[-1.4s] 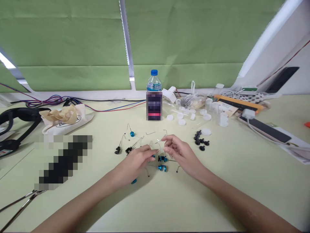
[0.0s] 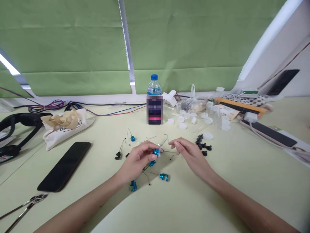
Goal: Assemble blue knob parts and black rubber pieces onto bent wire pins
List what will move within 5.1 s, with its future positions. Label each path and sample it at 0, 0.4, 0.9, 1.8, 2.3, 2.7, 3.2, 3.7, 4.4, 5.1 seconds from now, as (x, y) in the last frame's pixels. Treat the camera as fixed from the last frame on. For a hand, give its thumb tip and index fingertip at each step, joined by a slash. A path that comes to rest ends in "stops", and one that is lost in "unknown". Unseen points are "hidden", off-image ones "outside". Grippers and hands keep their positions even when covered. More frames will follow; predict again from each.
blue knob with bent wire pin: (157, 152) (163, 166) (160, 160) (159, 163) (160, 163) (157, 160) (157, 160) (158, 162) (158, 160) (159, 156)
black thumb screw: hidden (168, 167) (165, 158) (166, 162) (167, 163) (165, 161) (166, 160) (167, 162) (167, 159) (167, 157)
left hand: (157, 154)/(162, 153) (169, 174)/(164, 166) (162, 165)/(157, 164) (162, 169)/(158, 165) (162, 169)/(158, 165) (160, 167)/(156, 163) (160, 168)/(157, 164) (162, 168)/(157, 165) (161, 167)/(157, 163) (159, 156)/(153, 161)
right hand: (176, 143)/(170, 148) (167, 156)/(167, 175) (168, 160)/(165, 154) (166, 167)/(165, 163) (168, 160)/(168, 164) (168, 160)/(169, 166) (167, 163)/(164, 157) (167, 167)/(167, 163) (168, 169)/(166, 155) (169, 157)/(164, 156)

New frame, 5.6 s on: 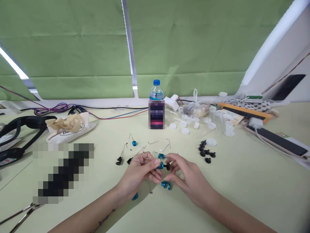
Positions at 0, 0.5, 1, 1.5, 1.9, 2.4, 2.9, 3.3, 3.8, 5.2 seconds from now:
blue knob with bent wire pin: (161, 166) (159, 160) (157, 171) (159, 170) stops
black thumb screw: (168, 166) (174, 157) (199, 144) (195, 146) stops
blue knob with bent wire pin: hidden hidden hidden (133, 167) (133, 167) (133, 167) (136, 165) (147, 158) (162, 173) (160, 167)
black thumb screw: hidden hidden hidden (130, 169) (130, 169) (130, 169) hidden hidden hidden (165, 168)
left hand: (161, 159)/(155, 168) (158, 158)/(153, 164) (159, 162)/(162, 165) (163, 171)/(166, 171) (137, 150)/(137, 155) (131, 156)/(131, 159) (136, 165)/(134, 169) (147, 158)/(150, 158) (163, 179)/(162, 174) (158, 162)/(154, 170)
right hand: (168, 171)/(164, 164) (176, 158)/(170, 157) (194, 143)/(193, 147) (170, 166)/(164, 165) (176, 164)/(178, 172) (174, 159)/(172, 166) (174, 161)/(169, 166) (172, 162)/(166, 163) (167, 166)/(169, 183) (165, 173)/(167, 165)

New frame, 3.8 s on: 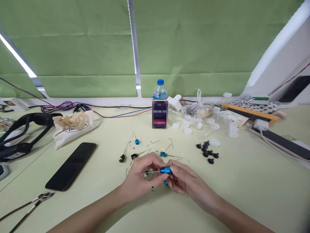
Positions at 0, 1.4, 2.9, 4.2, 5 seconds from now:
blue knob with bent wire pin: (166, 170) (163, 165) (165, 168) (164, 165) (142, 158)
black thumb screw: hidden (168, 167) (171, 170) (171, 167) (191, 149)
left hand: (166, 176)/(166, 172) (162, 160)/(158, 168) (163, 164)/(158, 169) (163, 162)/(157, 167) (147, 153)/(142, 160)
right hand: (171, 165)/(172, 181) (168, 171)/(170, 163) (172, 167)/(169, 173) (172, 169)/(167, 161) (186, 148)/(184, 151)

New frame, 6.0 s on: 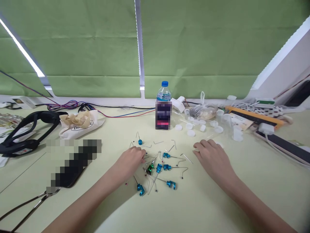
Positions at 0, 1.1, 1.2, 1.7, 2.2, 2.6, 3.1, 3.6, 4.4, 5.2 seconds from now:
green knob with bent wire pin: (151, 168) (151, 168) (151, 168) (151, 168) (152, 167) (145, 156) (157, 159) (167, 170) (167, 169) (164, 166)
black thumb screw: (149, 172) (149, 172) (149, 172) (149, 172) (152, 168) (155, 164) (160, 159) (171, 171) (172, 169) (171, 166)
left hand: (141, 158)/(140, 163) (122, 141)/(117, 150) (126, 143)/(119, 152) (142, 182)/(141, 182) (150, 169)/(151, 166) (146, 158)/(145, 165) (157, 157)/(157, 155) (169, 174)/(167, 168) (170, 175)/(164, 170) (169, 174)/(162, 169)
right hand: (199, 149)/(198, 152) (186, 152)/(184, 156) (187, 152)/(184, 156) (186, 153)/(183, 156) (184, 155)/(180, 156) (183, 156)/(179, 157) (176, 164)/(176, 171) (174, 163)/(173, 181) (173, 164)/(171, 175) (170, 172)/(170, 160)

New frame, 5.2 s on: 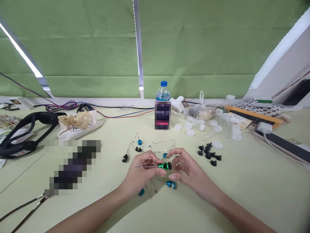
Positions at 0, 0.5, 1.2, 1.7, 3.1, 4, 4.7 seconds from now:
green knob with bent wire pin: (164, 166) (164, 168) (164, 168) (164, 168) (158, 162) hidden (146, 158)
black thumb screw: (170, 166) (170, 167) (171, 167) (171, 167) (176, 168) (192, 149) (192, 150)
left hand: (168, 174)/(161, 169) (168, 174)/(160, 169) (167, 174)/(160, 168) (167, 173)/(161, 169) (159, 156)/(154, 164) (152, 160)/(155, 160) (148, 158)/(147, 163)
right hand: (169, 172)/(169, 160) (172, 167)/(170, 169) (171, 169)/(171, 165) (171, 170)/(170, 162) (176, 168)/(174, 172) (193, 148)/(192, 151) (178, 164)/(174, 166)

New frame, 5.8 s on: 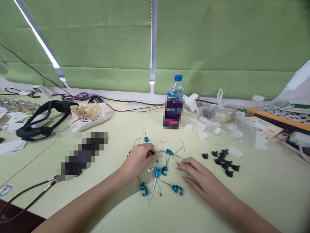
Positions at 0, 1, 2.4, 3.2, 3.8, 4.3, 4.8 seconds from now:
green knob with bent wire pin: (154, 154) (149, 149) (152, 153) stops
black knob with bent wire pin: (130, 155) (130, 155) (130, 155) (130, 155) (130, 155) (124, 152) (137, 150)
left hand: (154, 156)/(156, 158) (147, 151)/(149, 154) (142, 146)/(143, 144) (145, 147)/(145, 143) (136, 148)/(131, 150) (127, 147)/(126, 149) (137, 151)/(134, 149)

